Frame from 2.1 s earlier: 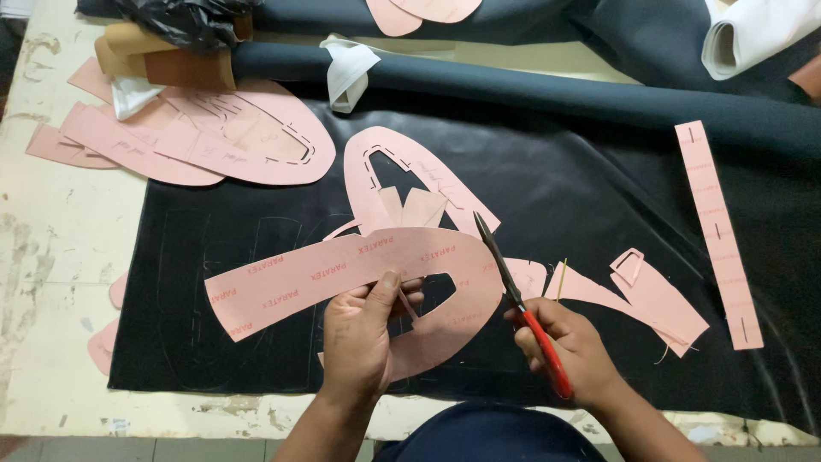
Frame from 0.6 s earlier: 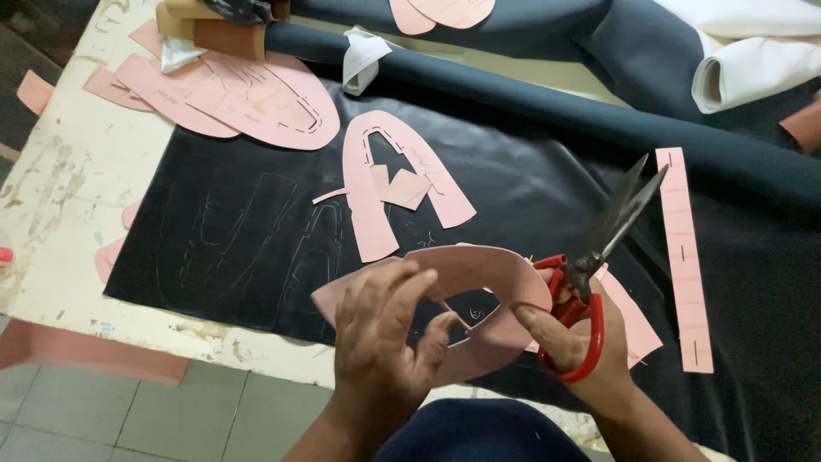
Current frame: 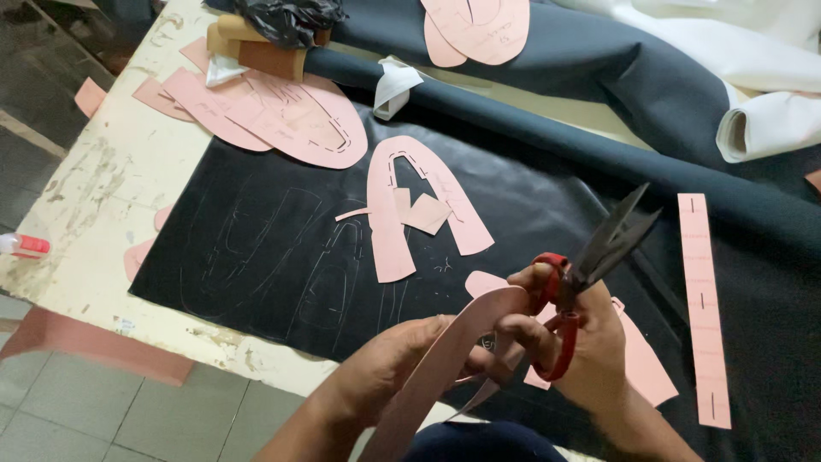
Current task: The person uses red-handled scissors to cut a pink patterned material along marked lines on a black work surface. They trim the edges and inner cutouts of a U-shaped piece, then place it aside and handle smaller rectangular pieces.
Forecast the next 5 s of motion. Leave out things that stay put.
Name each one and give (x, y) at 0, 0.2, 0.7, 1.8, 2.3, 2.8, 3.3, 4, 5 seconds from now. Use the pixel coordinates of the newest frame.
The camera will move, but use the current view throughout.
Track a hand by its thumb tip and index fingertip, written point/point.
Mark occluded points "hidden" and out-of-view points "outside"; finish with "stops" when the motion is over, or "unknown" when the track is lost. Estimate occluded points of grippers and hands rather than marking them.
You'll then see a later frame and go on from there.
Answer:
pink U-shaped pattern piece: (443, 359) (433, 344) (402, 245) (391, 275) (416, 253) (434, 247) (428, 253) (428, 254) (419, 259)
red-handled scissors: (575, 280) (569, 278) (545, 296) (512, 307) (522, 305) (531, 299) stops
left hand: (447, 315)/(494, 337) (432, 322)/(462, 279) (477, 313)/(455, 269) (446, 314)/(455, 308) (469, 292)/(475, 292) (485, 289)/(488, 291) (484, 293)/(488, 297) (483, 293)/(489, 295) (475, 296)/(482, 297)
right hand: (517, 325)/(538, 272) (510, 320)/(532, 263) (510, 333)/(505, 301) (511, 335)/(488, 304) (521, 325)/(502, 312) (526, 322)/(514, 310) (534, 331)/(519, 314) (534, 327)/(518, 312) (532, 324)/(515, 314)

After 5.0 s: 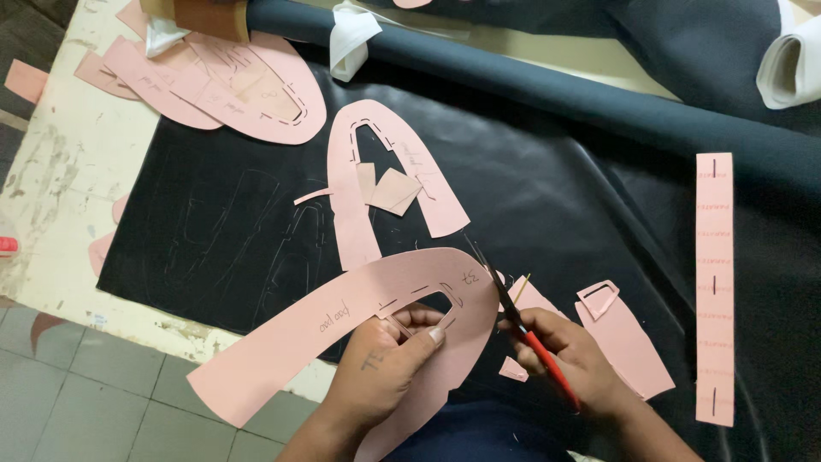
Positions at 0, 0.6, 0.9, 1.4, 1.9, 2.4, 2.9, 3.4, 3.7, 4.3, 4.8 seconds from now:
pink U-shaped pattern piece: (377, 285) (374, 288) (353, 276) (351, 275) (363, 314) (410, 244) (375, 301) (351, 287) (350, 294) (348, 301) (348, 300)
red-handled scissors: (516, 321) (514, 320) (506, 309) (492, 298) (513, 279) (608, 240) (563, 273) (497, 328) (499, 328) stops
left hand: (440, 331)/(452, 328) (433, 332)/(443, 330) (419, 312)/(429, 306) (422, 310)/(435, 305) (413, 305)/(425, 296) (309, 302)/(308, 284) (400, 331)/(418, 334) (372, 300)/(410, 302) (387, 307)/(420, 303) (389, 310)/(421, 306) (389, 310)/(415, 301)
right hand: (517, 347)/(501, 330) (518, 349)/(507, 334) (507, 339)/(489, 324) (490, 324)/(475, 306) (527, 307)/(483, 298) (544, 286)/(541, 250) (505, 320)/(504, 282) (498, 369)/(478, 325) (494, 371)/(480, 331) (500, 365)/(486, 337) (502, 365)/(489, 342)

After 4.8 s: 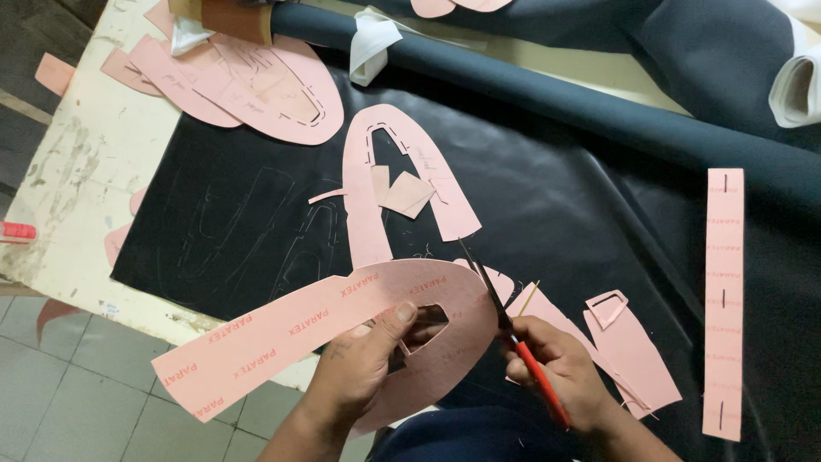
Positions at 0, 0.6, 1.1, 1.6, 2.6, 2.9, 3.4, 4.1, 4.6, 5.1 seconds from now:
pink U-shaped pattern piece: (363, 295) (358, 295) (359, 301) (359, 300) (358, 301) (368, 297) (388, 316) (347, 290) (355, 296) (356, 299)
left hand: (403, 306)/(427, 299) (398, 303)/(425, 309) (406, 313)/(430, 321) (408, 313)/(432, 320) (403, 312)/(423, 319) (408, 313)/(433, 322) (425, 350)/(444, 363) (378, 292)/(403, 279) (394, 303)/(421, 293) (394, 303)/(421, 289)
right hand: (508, 365)/(495, 343) (504, 366)/(491, 339) (507, 363)/(496, 344) (509, 365)/(494, 340) (512, 365)/(505, 343) (521, 373)/(499, 334) (511, 382)/(491, 349) (522, 368)/(498, 333) (500, 355)/(491, 329) (501, 351)/(492, 326)

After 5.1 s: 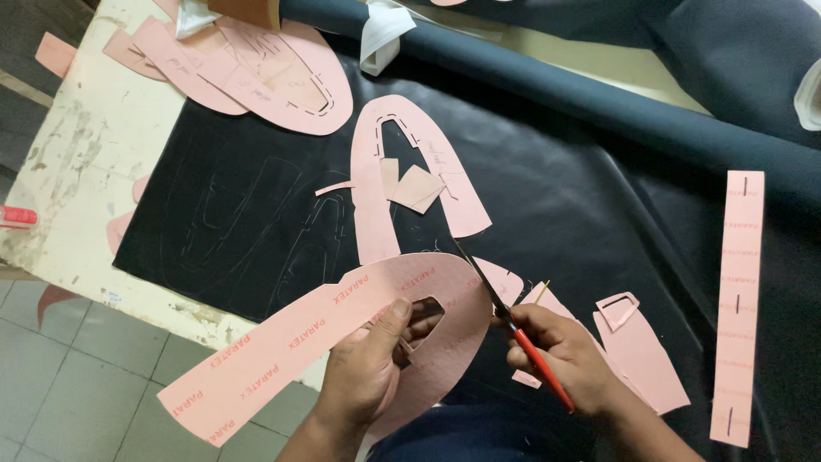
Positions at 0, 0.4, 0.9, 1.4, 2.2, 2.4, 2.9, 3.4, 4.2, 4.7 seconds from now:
pink U-shaped pattern piece: (359, 294) (359, 295) (356, 295) (355, 295) (374, 296) (401, 244) (392, 263) (382, 247) (375, 252) (342, 230)
red-handled scissors: (511, 323) (511, 324) (507, 323) (508, 322) (525, 245) (595, 220) (532, 301) (497, 316) (494, 323) (515, 340)
left hand: (399, 299)/(426, 286) (400, 299)/(429, 287) (396, 298)/(425, 286) (395, 299)/(425, 290) (447, 349)/(466, 316) (388, 327)/(402, 301) (438, 330)/(418, 303) (447, 334)/(429, 311) (415, 311)/(419, 313) (415, 300)/(398, 282)
right hand: (505, 352)/(496, 325) (507, 355)/(495, 329) (503, 356)/(492, 325) (504, 354)/(497, 328) (494, 282)/(490, 263) (536, 255)/(542, 232) (471, 339)/(482, 300) (472, 364)/(463, 319) (489, 370)/(482, 316) (495, 373)/(484, 311)

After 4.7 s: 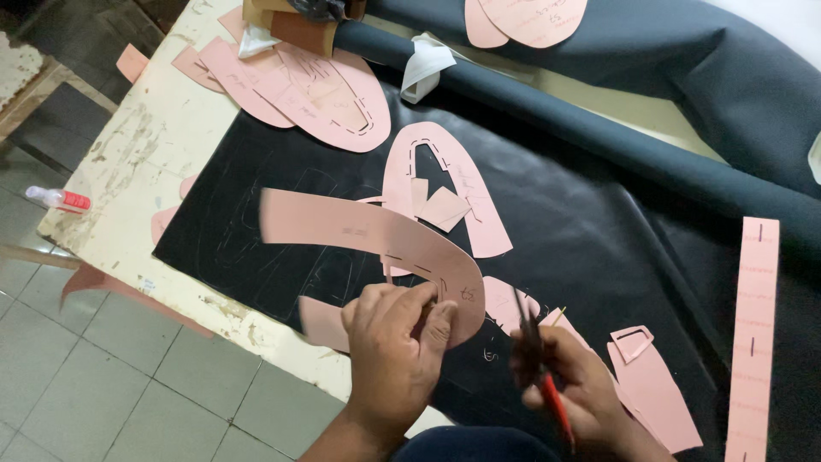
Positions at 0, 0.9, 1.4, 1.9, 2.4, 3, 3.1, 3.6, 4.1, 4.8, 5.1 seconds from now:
pink U-shaped pattern piece: (391, 239) (387, 262) (386, 261) (385, 264) (408, 268) (416, 270) (406, 286) (408, 262) (456, 264) stops
red-handled scissors: (539, 359) (507, 331) (507, 331) (505, 331) (515, 340) (507, 390) (527, 377) (535, 356) (524, 325) (506, 342) (498, 351)
left hand: (453, 308)/(437, 291) (465, 308)/(447, 299) (462, 310)/(445, 298) (458, 308)/(442, 301) (454, 304)/(453, 317) (429, 292)/(445, 309) (408, 313)/(425, 290) (343, 274)/(351, 255) (427, 305)/(438, 311) (433, 308)/(453, 309) (433, 314)/(447, 316)
right hand: (519, 389)/(509, 329) (501, 359)/(489, 337) (502, 359)/(490, 333) (501, 361)/(491, 336) (509, 375)/(499, 331) (495, 436)/(494, 370) (518, 421)/(505, 355) (522, 392)/(515, 349) (518, 360)/(503, 307) (494, 390)/(494, 320) (495, 397)/(495, 326)

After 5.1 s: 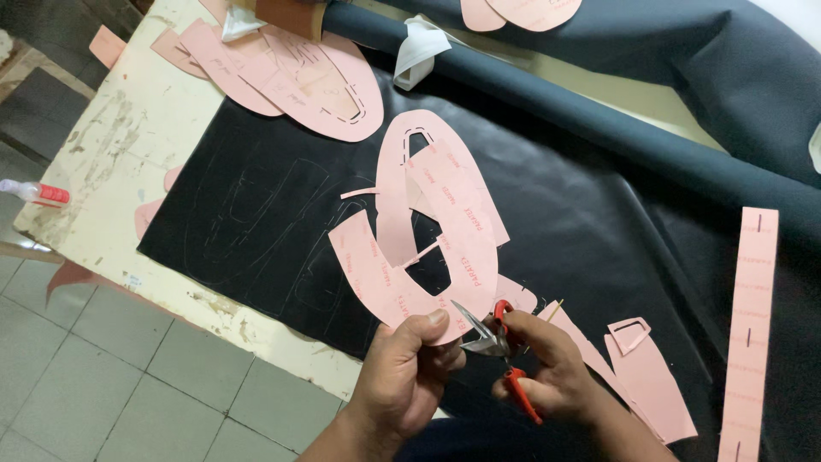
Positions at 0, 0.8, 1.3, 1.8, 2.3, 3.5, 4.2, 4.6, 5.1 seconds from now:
pink U-shaped pattern piece: (459, 263) (399, 282) (463, 277) (493, 217) (486, 224) (480, 246) (492, 305) (451, 308) (429, 283)
red-handled scissors: (500, 348) (543, 347) (581, 302) (598, 289) (571, 300) (547, 322) (579, 314) (572, 301) (547, 315)
left hand: (435, 313)/(450, 316) (450, 325)/(458, 315) (392, 245)/(391, 237) (433, 301)/(441, 279) (425, 298)/(434, 280) (427, 255)/(434, 217) (457, 316)/(470, 290) (421, 244)/(447, 240) (400, 227)/(424, 219)
right hand: (498, 395)/(497, 323) (528, 389)/(526, 318) (544, 330)/(569, 281) (555, 316)/(572, 295) (538, 323)/(551, 302) (518, 346)/(531, 315) (527, 325)/(547, 317) (521, 317)/(543, 304) (503, 331)/(519, 316)

